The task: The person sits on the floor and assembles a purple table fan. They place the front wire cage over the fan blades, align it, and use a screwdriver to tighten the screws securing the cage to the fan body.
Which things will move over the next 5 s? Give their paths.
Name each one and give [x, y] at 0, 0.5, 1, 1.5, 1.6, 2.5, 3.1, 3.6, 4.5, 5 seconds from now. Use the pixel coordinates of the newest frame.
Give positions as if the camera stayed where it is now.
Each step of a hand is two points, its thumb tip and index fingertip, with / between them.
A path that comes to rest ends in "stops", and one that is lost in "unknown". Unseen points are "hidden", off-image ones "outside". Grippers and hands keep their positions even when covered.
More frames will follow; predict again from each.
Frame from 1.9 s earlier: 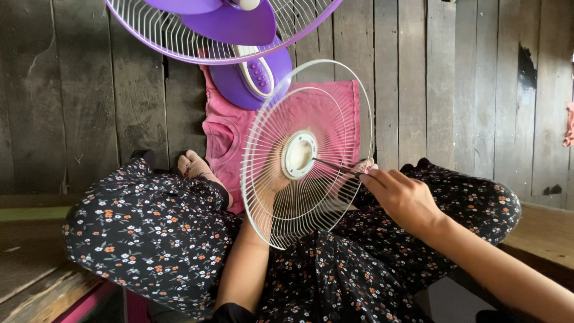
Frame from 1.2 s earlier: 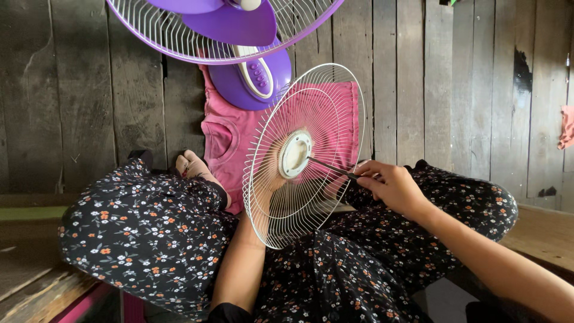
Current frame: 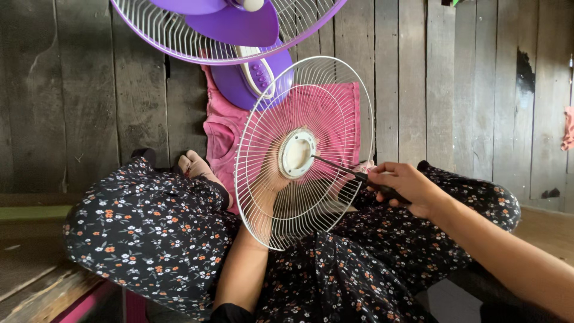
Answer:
white wire front fan cage: [301, 153] [303, 153] [304, 153] [299, 148] [298, 151] [299, 152] [302, 154] [308, 156] [289, 157] [288, 155]
black-handled screwdriver: [354, 174] [349, 168] [350, 171] [348, 166] [348, 168] [351, 165] [349, 169] [358, 165] [327, 160] [326, 146]
left hand: [288, 135]/[306, 129] [289, 136]/[305, 130] [290, 135]/[305, 130] [284, 132]/[300, 126] [284, 132]/[301, 127] [287, 133]/[305, 128] [287, 135]/[304, 130] [295, 139]/[307, 131] [275, 136]/[296, 133] [275, 134]/[293, 129]
right hand: [371, 177]/[369, 178] [374, 185]/[364, 169] [363, 183]/[363, 176] [360, 181]/[361, 165] [361, 179]/[360, 167] [375, 180]/[363, 162] [360, 182]/[361, 168] [373, 177]/[371, 166] [330, 149]/[325, 144] [337, 126]/[333, 123]

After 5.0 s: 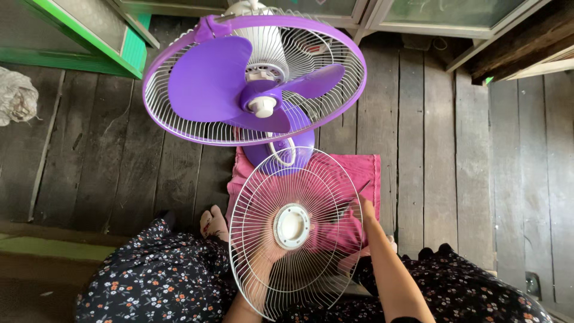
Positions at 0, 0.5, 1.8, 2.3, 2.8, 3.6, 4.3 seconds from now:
white wire front fan cage: [293, 229] [291, 226] [317, 146] [306, 146] [288, 132] [279, 115] [272, 109]
left hand: [282, 207]/[301, 203] [273, 203]/[294, 203] [171, 149]/[175, 132] [171, 136]/[186, 124] [160, 138]/[169, 162] [185, 148]/[193, 132] [187, 146]/[184, 131]
right hand: [354, 196]/[350, 192] [382, 206]/[373, 188] [416, 189]/[411, 177] [414, 178]/[415, 180] [376, 164]/[368, 139] [342, 165]/[362, 131] [338, 147]/[365, 110]

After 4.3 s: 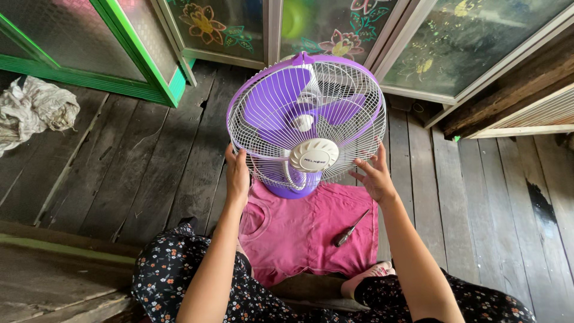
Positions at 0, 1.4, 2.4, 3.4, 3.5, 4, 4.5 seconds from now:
white wire front fan cage: [309, 128] [310, 121] [310, 123] [308, 119] [308, 120] [308, 119] [310, 116]
left hand: [241, 149]/[235, 140] [246, 154]/[239, 139] [243, 154]/[236, 135] [239, 152]/[237, 142] [239, 152]/[236, 141] [236, 152]/[238, 143] [233, 140]/[235, 135]
right hand: [357, 161]/[376, 137] [361, 151]/[378, 124] [358, 148]/[374, 119] [375, 127]/[371, 116] stops

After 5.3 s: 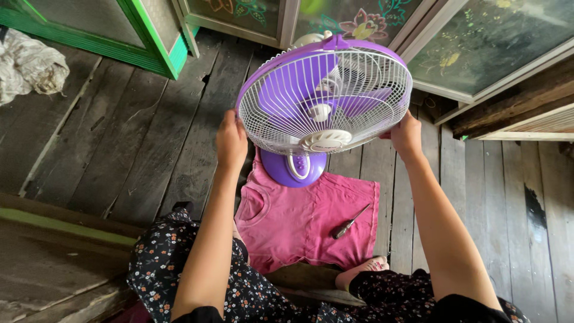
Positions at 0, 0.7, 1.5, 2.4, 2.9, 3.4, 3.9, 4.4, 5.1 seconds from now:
left hand: [239, 117]/[238, 110] [238, 119]/[234, 117] [238, 121]/[234, 118] [240, 123]/[236, 121] [269, 72]/[268, 54] [343, 36]/[328, 40] [347, 28]/[328, 34] [349, 51]/[328, 43] [345, 36]/[326, 40]
right hand: [393, 117]/[387, 108] [367, 131]/[395, 100] [384, 115]/[400, 106] [381, 118]/[399, 78] [381, 119]/[399, 79] [379, 116]/[399, 77] [380, 116]/[401, 75] [381, 114]/[401, 72] [351, 82]/[399, 67]

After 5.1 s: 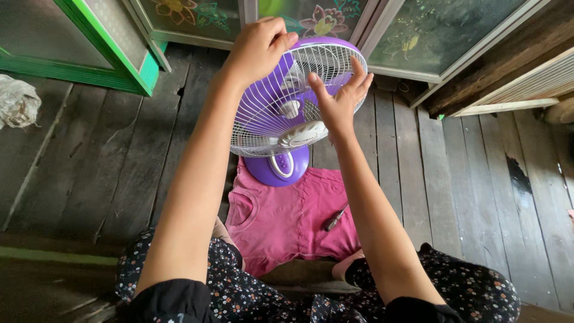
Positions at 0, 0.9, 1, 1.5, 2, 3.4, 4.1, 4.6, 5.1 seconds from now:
left hand: [295, 35]/[279, 42] [265, 63]/[265, 41] [247, 74]/[246, 54] [227, 82]/[226, 71] [235, 79]/[231, 62] [317, 47]/[312, 47] [317, 51]/[312, 51] [316, 52]/[311, 51] [334, 68]/[333, 60]
right hand: [310, 78]/[354, 58] [310, 78]/[354, 59] [310, 78]/[354, 58] [309, 80]/[354, 59] [307, 83]/[354, 61] [361, 68]/[358, 58] [361, 72]/[357, 63] [361, 74]/[359, 62] [352, 87]/[357, 78]

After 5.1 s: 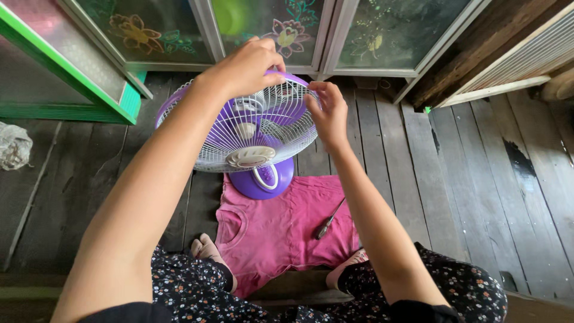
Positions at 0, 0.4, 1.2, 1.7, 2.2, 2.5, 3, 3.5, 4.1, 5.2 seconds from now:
left hand: [281, 81]/[280, 73] [289, 81]/[282, 72] [293, 81]/[285, 72] [295, 84]/[287, 75] [294, 83]/[285, 75] [295, 84]/[285, 77] [297, 90]/[289, 80] [293, 86]/[289, 83] [298, 91]/[292, 86] [299, 88]/[295, 85]
right hand: [307, 97]/[311, 87] [309, 95]/[313, 88] [316, 97]/[310, 85] [317, 99]/[313, 87] [315, 96]/[314, 86] [316, 101]/[313, 89] [315, 105]/[317, 92] [320, 105]/[314, 93] [326, 115]/[322, 102] [324, 109]/[321, 96]

